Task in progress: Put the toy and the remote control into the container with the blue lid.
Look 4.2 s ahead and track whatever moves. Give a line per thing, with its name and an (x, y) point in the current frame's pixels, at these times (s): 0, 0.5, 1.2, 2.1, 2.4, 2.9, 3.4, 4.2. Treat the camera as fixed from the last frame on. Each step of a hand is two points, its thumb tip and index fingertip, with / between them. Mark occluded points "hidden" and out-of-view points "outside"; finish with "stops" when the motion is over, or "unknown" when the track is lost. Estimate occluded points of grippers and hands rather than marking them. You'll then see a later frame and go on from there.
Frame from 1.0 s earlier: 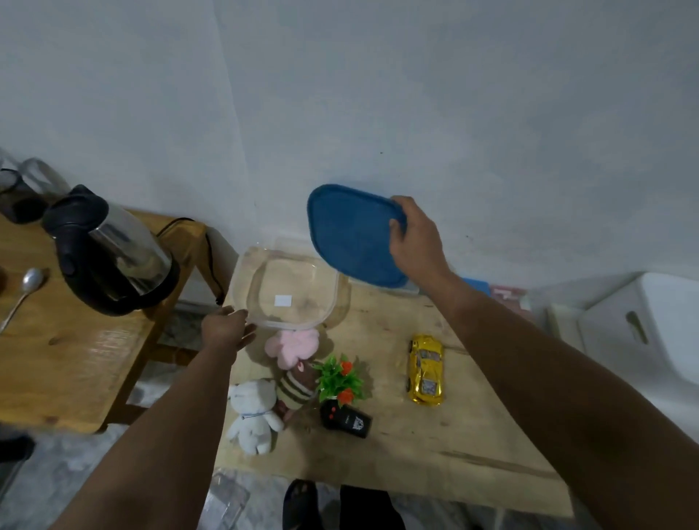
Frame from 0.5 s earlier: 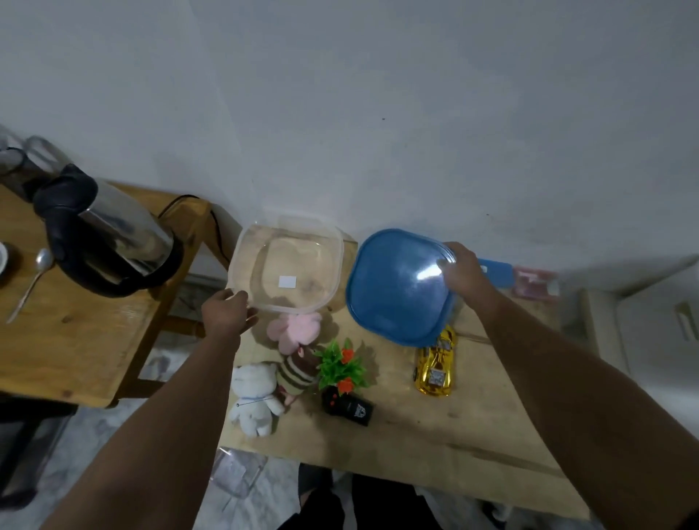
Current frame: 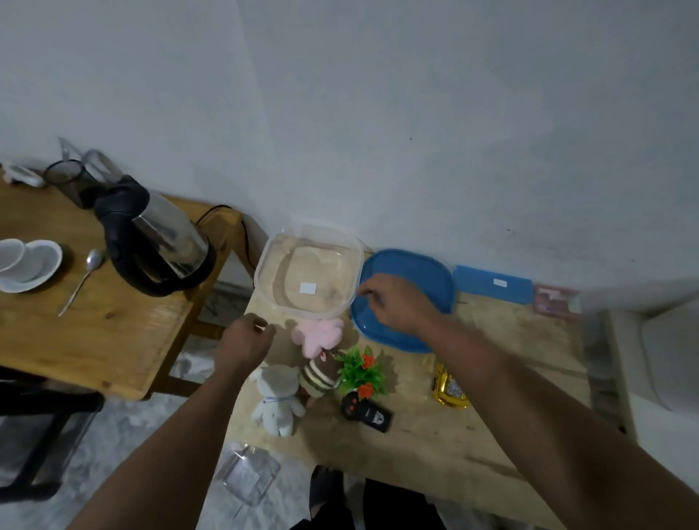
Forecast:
white teddy bear plush: (277, 399) (283, 396) (261, 340) (288, 269) stops
striped bee plush: (320, 374) (311, 383) (307, 339) (309, 296) (290, 299) stops
pink flower plush: (318, 334) (321, 331) (310, 315) (334, 274) (324, 271) stops
small artificial potted plant: (362, 373) (362, 373) (362, 373) (362, 373) (362, 373) (352, 366) (312, 274) (321, 292)
left hand: (274, 325)/(263, 327) (290, 403)/(269, 372) (270, 355)/(249, 325) (298, 269)/(280, 257) (276, 295)/(257, 282) (270, 298)/(263, 298) stops
right hand: (371, 295)/(359, 294) (325, 370)/(315, 352) (300, 369)/(310, 336) (341, 260)/(353, 252) (369, 341)/(398, 327) (350, 387)/(366, 354) (318, 297)/(323, 267) (335, 339)/(341, 330)

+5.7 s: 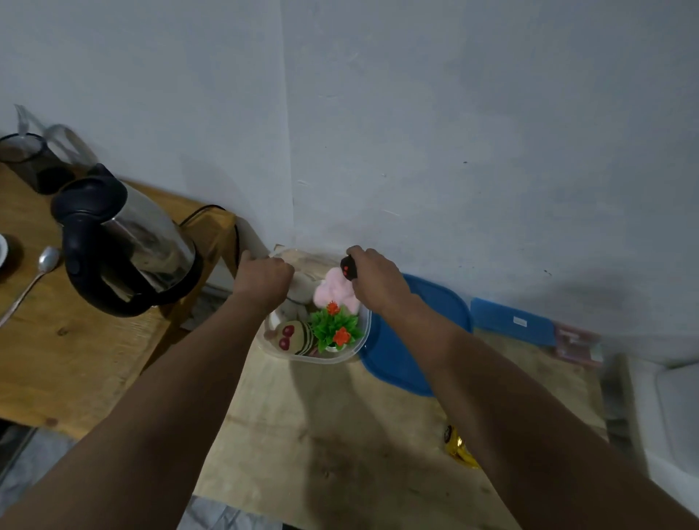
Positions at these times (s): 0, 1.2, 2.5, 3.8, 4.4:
blue plastic lid: (416, 334) (416, 334) (400, 296) (315, 306) (320, 306)
black remote control: (348, 268) (355, 296) (355, 296) hidden hidden
left hand: (278, 279)/(279, 281) (279, 289)/(287, 266) (251, 314)/(257, 296) (269, 310)/(256, 285) (275, 309)/(254, 281)
right hand: (359, 281)/(351, 257) (386, 279)/(392, 294) (386, 259)/(392, 263) (333, 326)/(342, 297) (369, 324)/(386, 295)

